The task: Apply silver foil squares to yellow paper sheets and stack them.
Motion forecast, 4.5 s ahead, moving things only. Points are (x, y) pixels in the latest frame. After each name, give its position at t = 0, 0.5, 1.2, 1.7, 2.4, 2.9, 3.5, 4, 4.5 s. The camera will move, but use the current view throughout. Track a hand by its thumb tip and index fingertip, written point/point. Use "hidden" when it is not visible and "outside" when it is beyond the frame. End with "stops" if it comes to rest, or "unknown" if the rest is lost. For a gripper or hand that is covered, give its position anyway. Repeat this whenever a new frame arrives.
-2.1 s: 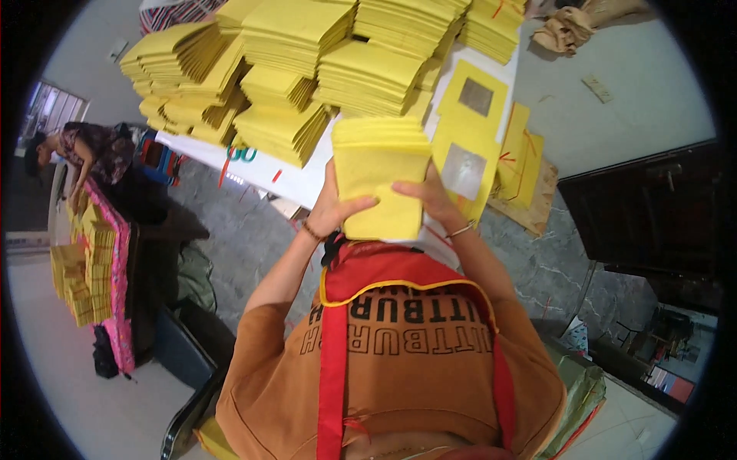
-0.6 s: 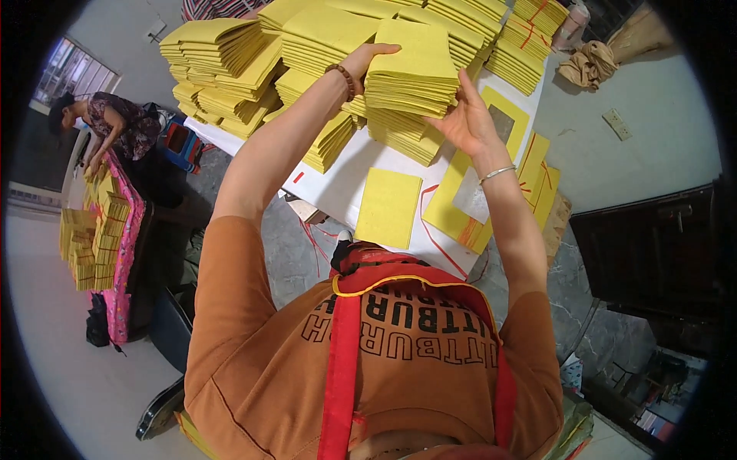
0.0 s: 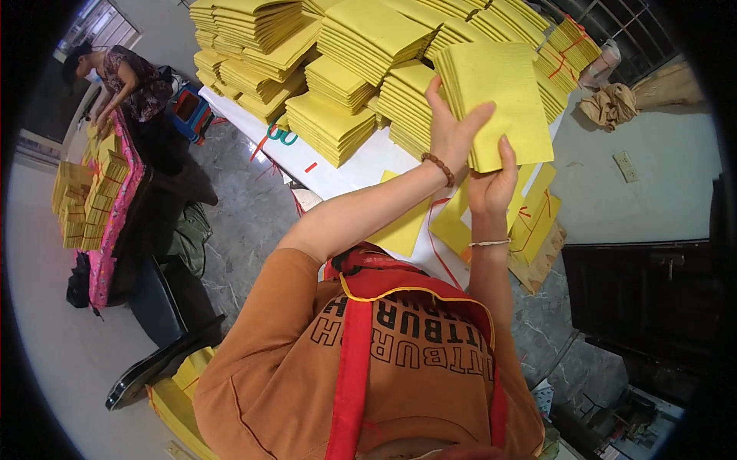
thick stack of folded yellow paper: (495, 103) (493, 82) (461, 87) (473, 83) (436, 58) (429, 76) (436, 79) (430, 85) (430, 85)
left hand: (491, 108)/(445, 80) (443, 54)/(430, 46) (422, 70)/(415, 74) (417, 63)/(415, 66) (402, 60)/(380, 46) (423, 85)/(376, 81) (425, 87)/(379, 82) (386, 107)/(365, 103) (389, 218)/(377, 182)
right hand: (515, 139)/(504, 121) (525, 102)/(508, 100) (492, 93)/(475, 97) (513, 98)/(494, 100) (504, 52)/(472, 62) (467, 82)/(458, 85) (475, 85)/(472, 86) (481, 154)/(478, 144) (410, 239)/(411, 227)

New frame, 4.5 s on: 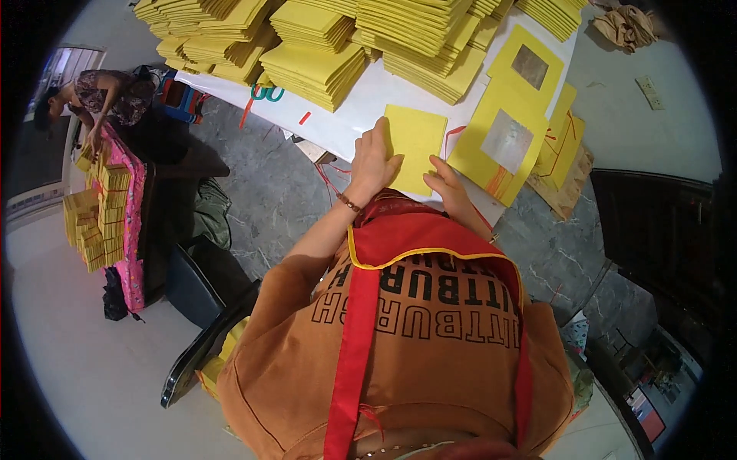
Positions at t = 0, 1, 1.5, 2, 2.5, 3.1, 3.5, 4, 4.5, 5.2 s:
folded yellow paper: (412, 147) (394, 123) stops
left hand: (401, 157)/(380, 120) (371, 128)/(372, 126) (349, 125)/(344, 118) (462, 134)/(454, 114) (463, 144)/(460, 117) (474, 154)/(467, 122) (472, 159)/(465, 125) (456, 156)/(455, 148) (481, 158)/(484, 134) (485, 186)/(496, 162)
right hand: (427, 177)/(427, 163) (421, 159)/(421, 149) (449, 174)/(441, 164) (523, 181)/(529, 172) (510, 183)/(522, 166) (513, 182)/(520, 167) (515, 176)/(523, 167) (510, 172)/(520, 164) (508, 177)/(522, 169) (495, 181)/(505, 162)

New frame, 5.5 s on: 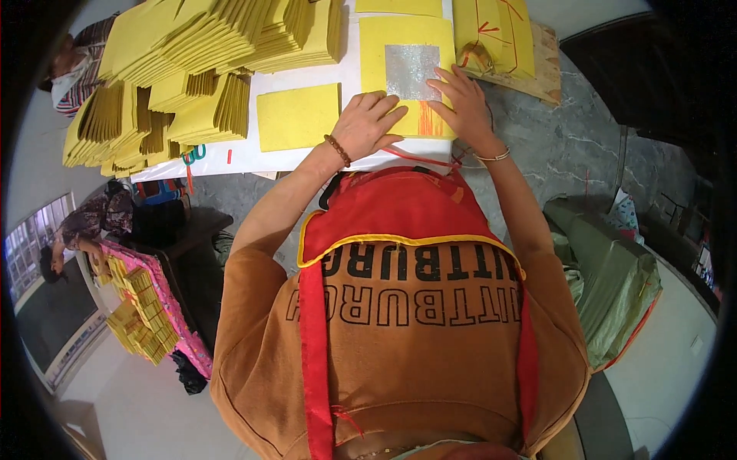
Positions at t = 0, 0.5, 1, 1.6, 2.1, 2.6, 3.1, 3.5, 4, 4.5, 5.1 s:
thin bunch of yellow foil sheets: hidden (411, 82) (411, 79) (410, 76) (410, 76) (411, 73) (409, 106) (410, 94) (405, 91) stops
left hand: (398, 138)/(405, 109) (401, 122)/(400, 113) (395, 107)/(394, 107) (396, 99)/(396, 103) (395, 99)/(396, 103) (376, 106)/(386, 88) (372, 137)/(381, 128) (372, 92)/(361, 100) (371, 84)/(362, 93) (423, 108)/(423, 76) (419, 125)/(424, 91)
right hand: (434, 102)/(431, 84) (454, 99)/(435, 106) (466, 92)/(434, 100) (437, 114)/(438, 91) (440, 119)/(443, 80) (442, 103)/(438, 92) (444, 151)/(432, 133) (440, 108)/(451, 89) (437, 105)/(444, 90) (436, 103)/(445, 88) (416, 139)/(426, 105)

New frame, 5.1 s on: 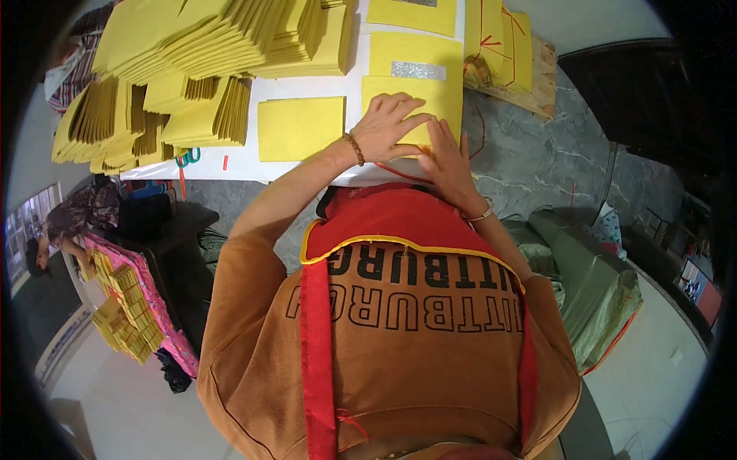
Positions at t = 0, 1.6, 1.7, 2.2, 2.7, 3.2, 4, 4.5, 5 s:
thin bunch of yellow foil sheets: (412, 109) (296, 125) stops
thin bunch of yellow foil sheets: hidden hidden hidden (416, 101) (415, 97) (416, 94) (422, 116) (414, 106) (415, 105)
left hand: (421, 145)/(429, 111) (333, 155)/(341, 112) (400, 155)/(407, 122) (408, 137)/(403, 132) (406, 128)/(404, 129) (389, 134)/(401, 112) (384, 121)/(376, 120) (384, 100)/(376, 99) (429, 130)/(432, 101)
right hand: (417, 158)/(429, 124) (459, 133)/(465, 116) (453, 136)/(454, 122) (452, 131)/(444, 130) (462, 130)/(446, 130) (442, 132)/(444, 125) (439, 141)/(441, 127) (442, 123)/(450, 107) (445, 124)/(451, 108)

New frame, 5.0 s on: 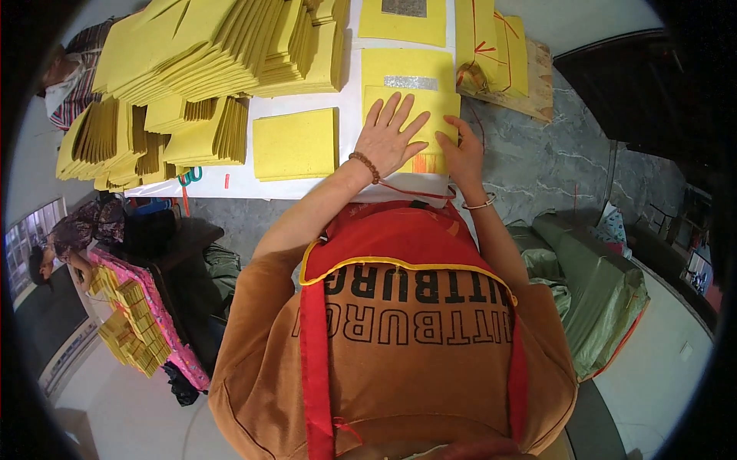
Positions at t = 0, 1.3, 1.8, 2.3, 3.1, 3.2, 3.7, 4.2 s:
thin bunch of yellow foil sheets: (410, 118) (314, 146) (296, 148) stops
left hand: (425, 144)/(427, 114) (310, 162)/(324, 136) (296, 166)/(309, 143) (293, 175)/(306, 142) (398, 146)/(396, 143) (394, 141)/(393, 141) (394, 139)/(394, 134) (396, 174)/(416, 151)
right hand: (441, 136)/(447, 120) (484, 119)/(481, 109) (472, 128)/(471, 117) (441, 144)/(449, 124) (445, 140)/(434, 137) (450, 141)/(435, 138) (439, 150)/(436, 128) (438, 143)/(433, 123)

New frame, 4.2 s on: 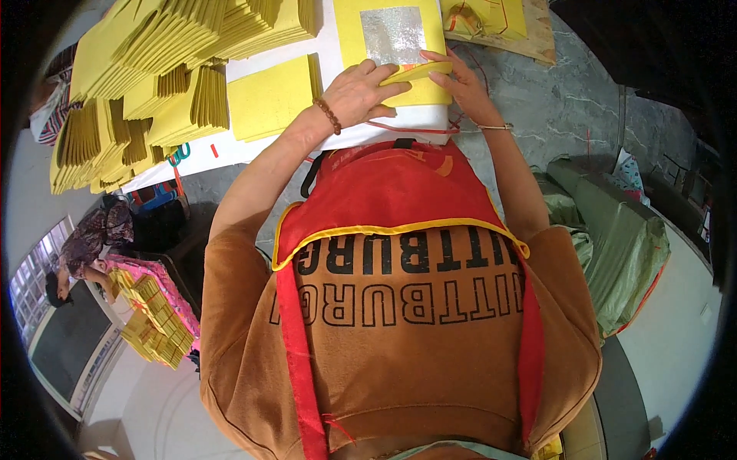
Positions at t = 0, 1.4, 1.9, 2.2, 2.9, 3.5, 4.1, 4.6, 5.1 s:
thin bunch of yellow foil sheets: (394, 48) (394, 51) (394, 49) (395, 48) (394, 50) (394, 50) (394, 46) (395, 38) (408, 66)
left hand: (389, 113)/(408, 86) (385, 112)/(409, 85) (385, 88)/(389, 79) (380, 78)/(379, 75) (382, 73)/(385, 70) (383, 73)/(382, 72) (384, 73)/(380, 69) (363, 63)/(362, 58) (361, 72)/(365, 59)
right hand: (432, 75)/(423, 55) (438, 70)/(424, 59) (443, 75)/(426, 60) (439, 91)/(425, 57) (433, 83)/(423, 60) (432, 84)/(424, 58) (432, 75)/(423, 57) (439, 63)/(431, 53) (442, 74)/(427, 56)

